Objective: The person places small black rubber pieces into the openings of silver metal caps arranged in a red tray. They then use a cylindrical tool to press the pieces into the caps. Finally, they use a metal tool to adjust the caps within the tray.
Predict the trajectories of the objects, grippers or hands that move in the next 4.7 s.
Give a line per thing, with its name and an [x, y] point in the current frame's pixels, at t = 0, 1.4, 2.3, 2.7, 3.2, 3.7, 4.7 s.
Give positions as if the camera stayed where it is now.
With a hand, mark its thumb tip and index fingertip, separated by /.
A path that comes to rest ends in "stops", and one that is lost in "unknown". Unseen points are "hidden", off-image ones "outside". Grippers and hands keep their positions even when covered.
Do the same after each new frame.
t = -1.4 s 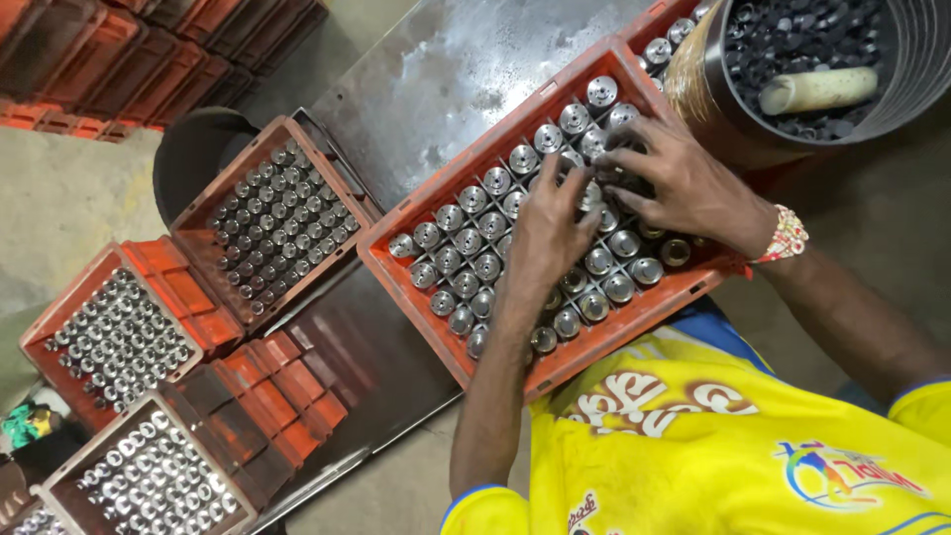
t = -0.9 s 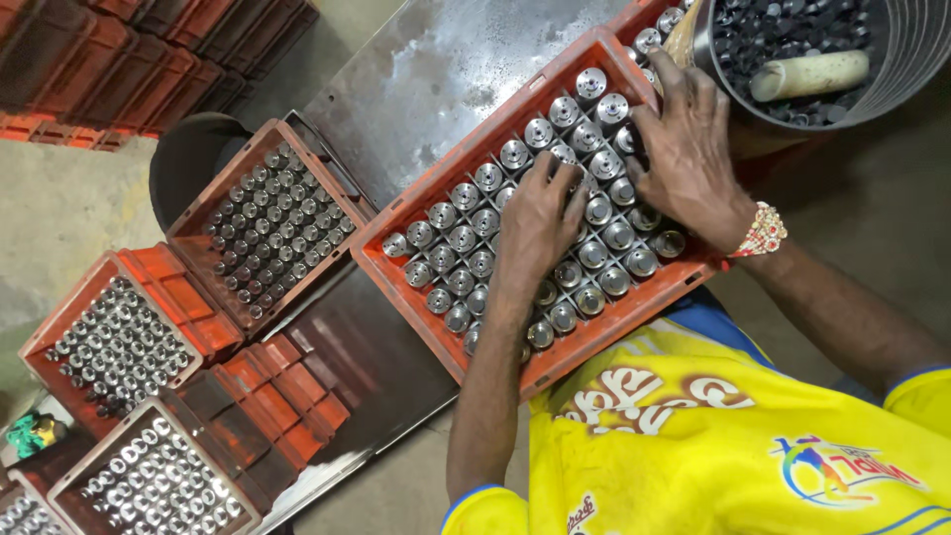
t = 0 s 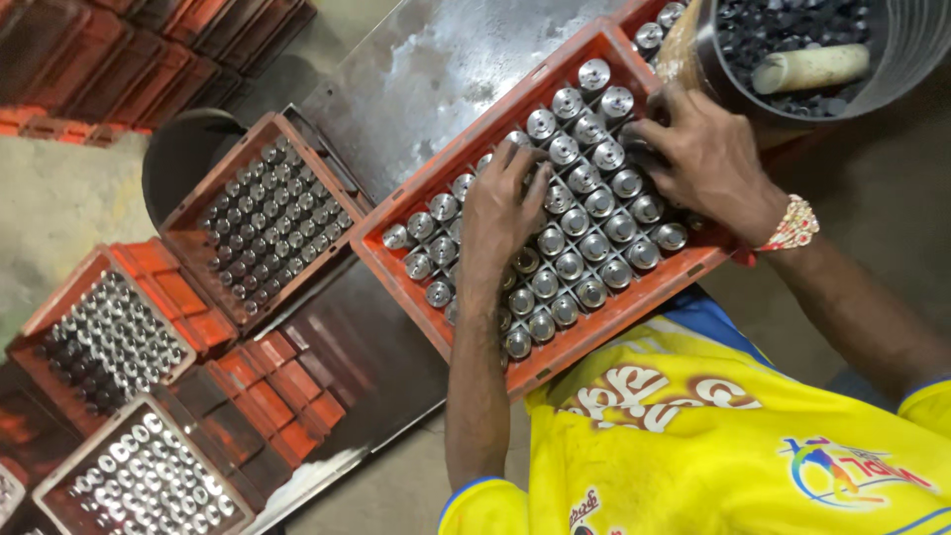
silver metal cylinder: hidden [452, 329] [436, 349] [499, 289] hidden hidden hidden
silver metal cylinder: hidden [482, 286] [599, 230] [531, 269] hidden hidden hidden
silver metal cylinder: hidden hidden hidden hidden [546, 240] [494, 285] hidden
silver metal cylinder: hidden hidden hidden hidden [575, 225] [623, 200] hidden
left hand: [545, 171]/[535, 159] [465, 322]/[443, 305] [462, 329]/[445, 293] [516, 300]/[493, 271] [538, 271]/[543, 236] [539, 275]/[514, 234] [592, 224]/[586, 202]
right hand: [642, 157]/[644, 131] [507, 317]/[479, 286] [564, 267]/[552, 218] [540, 289]/[533, 253] [573, 246]/[584, 206] [617, 231]/[617, 191] [647, 203]/[660, 166]

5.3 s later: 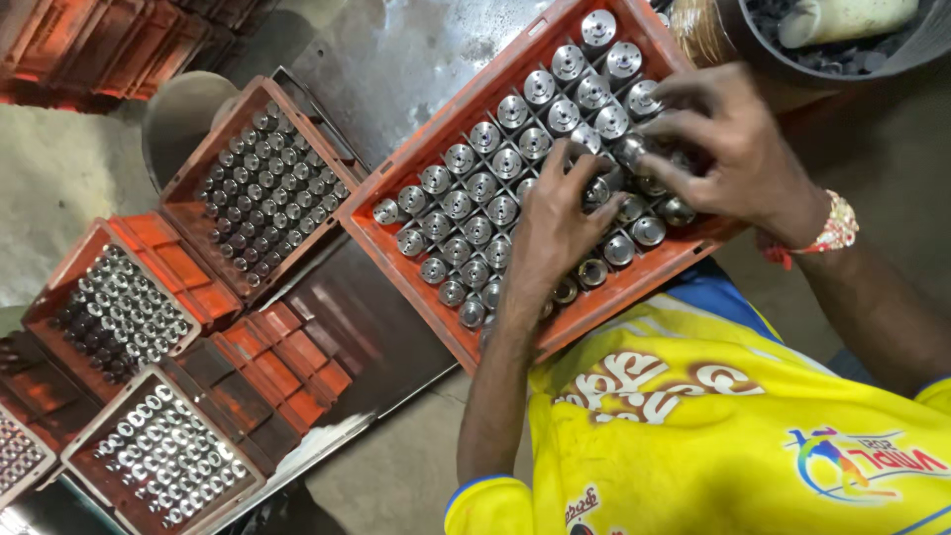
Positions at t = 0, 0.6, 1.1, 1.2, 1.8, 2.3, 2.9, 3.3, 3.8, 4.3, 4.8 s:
silver metal cylinder: [639, 153] [650, 158] [654, 167] [652, 163] hidden hidden hidden hidden hidden hidden hidden
silver metal cylinder: hidden hidden hidden hidden [763, 149] [670, 144] hidden hidden hidden hidden hidden
silver metal cylinder: hidden hidden hidden hidden hidden hidden [472, 308] [417, 350] [438, 284] [458, 320] [466, 317]
left hand: [620, 197]/[604, 163] [616, 203]/[608, 158] [643, 194]/[636, 129] [635, 190]/[633, 130] [648, 175]/[636, 138] [471, 278]/[450, 262] [494, 317]/[455, 304] [430, 346]/[397, 326] [463, 309]/[449, 299] [477, 325]/[450, 305] [480, 330]/[464, 312]
right hand: [650, 170]/[656, 130] [682, 148]/[667, 109] [681, 144]/[667, 106] [676, 147]/[672, 109] [776, 134]/[762, 104] [670, 160]/[673, 124] [648, 181]/[610, 161] [528, 278]/[475, 269] [492, 283]/[482, 252] [528, 324]/[478, 293] [552, 263]/[546, 240]

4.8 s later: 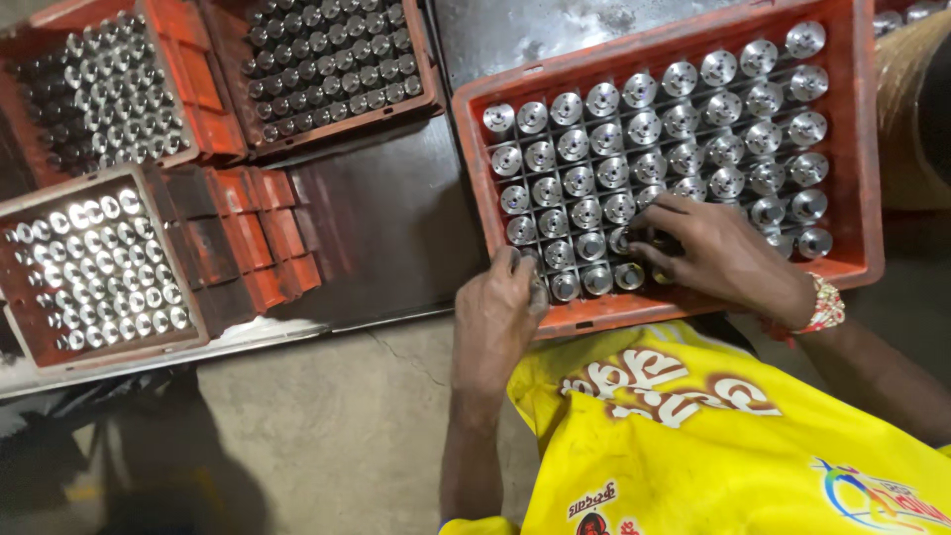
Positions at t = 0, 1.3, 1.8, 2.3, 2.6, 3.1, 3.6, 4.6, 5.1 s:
silver metal cylinder: hidden hidden [695, 239] [740, 246] [702, 236] hidden hidden hidden hidden
silver metal cylinder: hidden hidden [661, 237] [660, 236] [647, 250] [669, 233] hidden hidden hidden
silver metal cylinder: hidden hidden hidden hidden hidden [764, 225] [852, 241] hidden hidden
silver metal cylinder: hidden hidden hidden hidden hidden hidden hidden [940, 240] [825, 216]
left hand: [535, 282]/[530, 258] [619, 268]/[625, 242] [626, 266]/[635, 236] [651, 244]/[665, 229] [670, 270]/[684, 214] [685, 251]/[687, 229] [692, 272]/[690, 241] [668, 254]/[683, 218] [712, 248]/[745, 213]
right hand: [637, 249]/[642, 225] [669, 239]/[681, 207] [691, 258]/[718, 225] [718, 258]/[742, 213] [699, 265]/[707, 227] [739, 248]/[785, 219] [812, 257]/[857, 214] [925, 250]/outside [797, 236]/[833, 210]

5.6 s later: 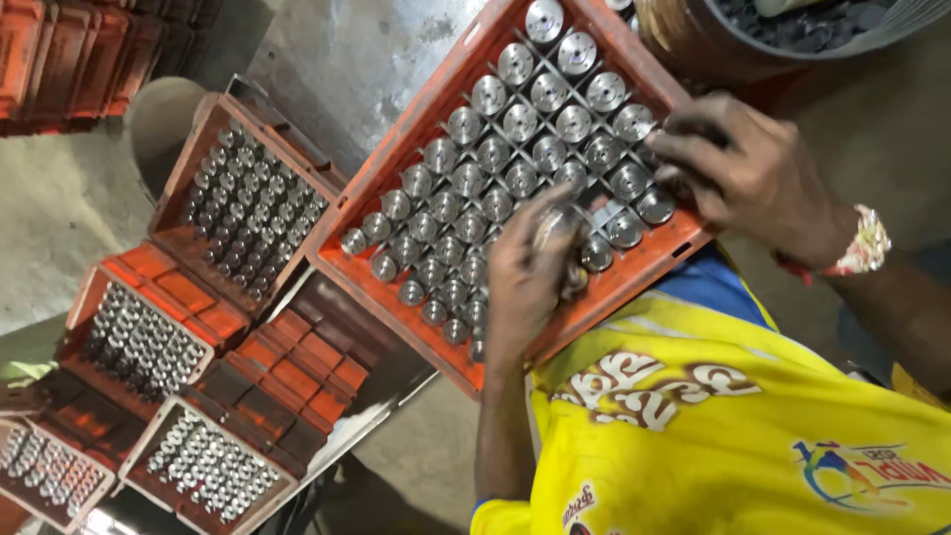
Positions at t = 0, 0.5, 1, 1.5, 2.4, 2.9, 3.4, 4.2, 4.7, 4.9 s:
silver metal cylinder: [559, 235] [592, 219] hidden hidden hidden hidden hidden hidden hidden hidden
silver metal cylinder: hidden hidden hidden hidden hidden hidden hidden [568, 267] [561, 291] [494, 353]
silver metal cylinder: hidden hidden hidden hidden hidden hidden hidden [597, 250] [598, 263] [653, 273]
left hand: [585, 243]/[567, 197] [595, 252]/[582, 220] [490, 370]/[457, 357] [480, 377]/[456, 371] [482, 382]/[470, 369] [522, 323]/[516, 301] [492, 342]/[474, 313] [578, 290]/[571, 262] [562, 307]/[554, 284] [510, 350]/[496, 310]
right hand: [680, 180]/[663, 147] [711, 188]/[653, 145] [531, 357]/[499, 344] [519, 359]/[488, 342] [511, 333]/[503, 319] [562, 295]/[563, 264] [573, 281]/[561, 231] [611, 261]/[619, 228] [617, 279]/[623, 248] [644, 284]/[614, 235]

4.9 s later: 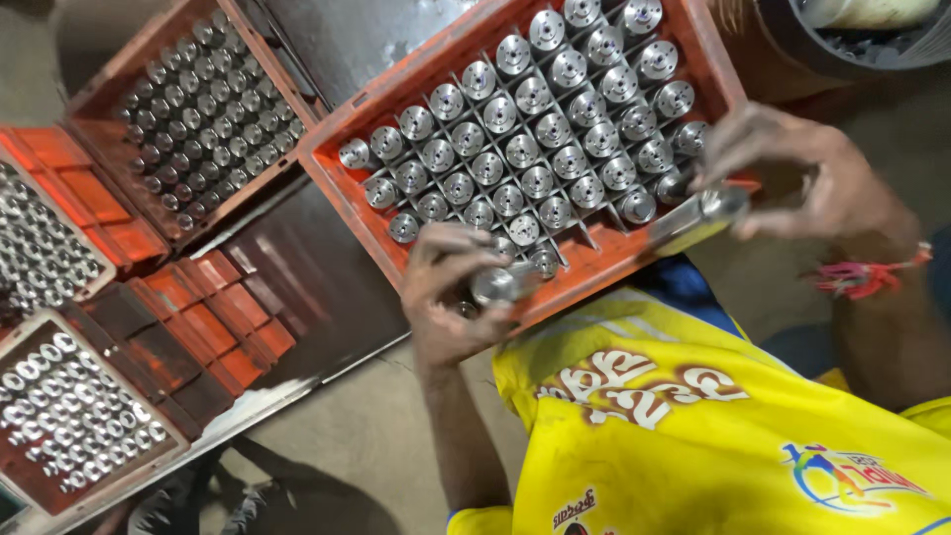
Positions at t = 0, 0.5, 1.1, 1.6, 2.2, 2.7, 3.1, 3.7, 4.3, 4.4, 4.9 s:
black tub of rubber pieces with tape-wrapped side: [840, 42] [840, 42] [840, 42] [840, 42] [840, 42] [840, 42] [840, 42] [840, 42] [840, 42] [840, 42] outside
silver metal cylinder: [502, 284] [577, 252] hidden hidden hidden hidden hidden hidden hidden hidden hidden
silver metal cylinder: [698, 218] [608, 231] hidden hidden hidden hidden hidden hidden hidden hidden hidden
silver metal cylinder: hidden hidden [641, 216] [634, 218] [653, 220] [658, 225] [660, 229] hidden hidden hidden hidden
silver metal cylinder: hidden hidden [679, 191] [702, 211] [675, 193] [675, 193] [675, 193] [675, 193] [675, 193] [675, 193] hidden
silver metal cylinder: hidden hidden hidden hidden [703, 177] [706, 178] [708, 176] [743, 170] [733, 177] [711, 177] [707, 159]
left hand: [521, 284]/[517, 236] [595, 270]/[586, 251] [640, 221]/[640, 202] [645, 231]/[632, 186] [662, 228]/[651, 201] [678, 240]/[651, 197] [676, 236]/[652, 208] [650, 213]/[646, 199] [627, 199]/[627, 179] [620, 198]/[620, 180] [470, 242]/[456, 221]
right hand: [681, 233]/[660, 178] [623, 260]/[615, 219] [692, 208]/[694, 181] [691, 228]/[693, 182] [715, 193]/[726, 162] [727, 191]/[723, 157] [718, 196]/[731, 161] [767, 189]/[756, 142] [714, 192]/[731, 155] [723, 192]/[730, 158] outside

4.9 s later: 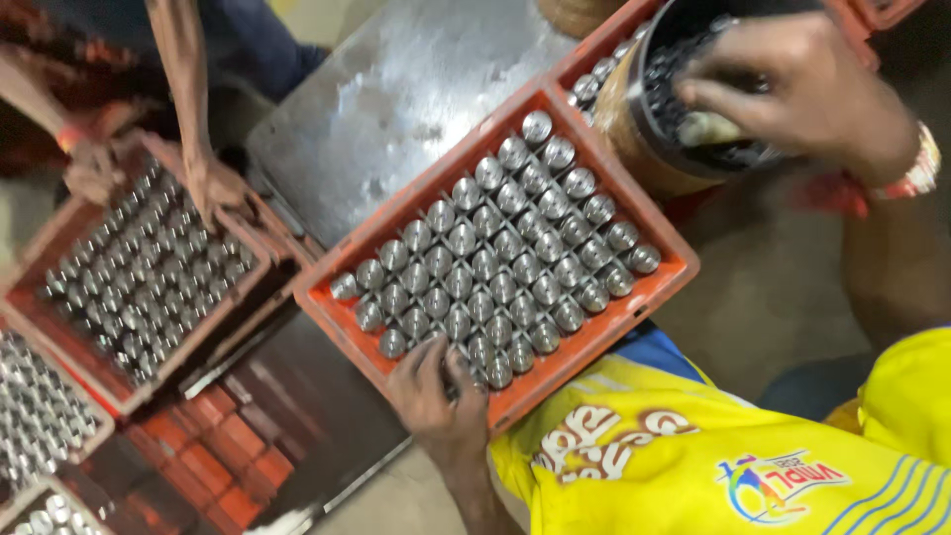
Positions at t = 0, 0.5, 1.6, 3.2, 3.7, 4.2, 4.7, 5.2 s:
black tub of rubber pieces with tape-wrapped side: [698, 104] [721, 84] [440, 34] stops
handful of small black rubber pieces: hidden hidden outside hidden hidden hidden [415, 355] [410, 378]
left hand: [451, 355]/[436, 339] [414, 376]/[371, 383] [405, 349]/[393, 365] [380, 380]/[368, 397] [381, 401]/[369, 422] [423, 298]/[396, 288] [383, 314]/[407, 283] [370, 343]/[389, 314]
right hand: [684, 108]/[683, 78] [734, 9]/outside outside unknown

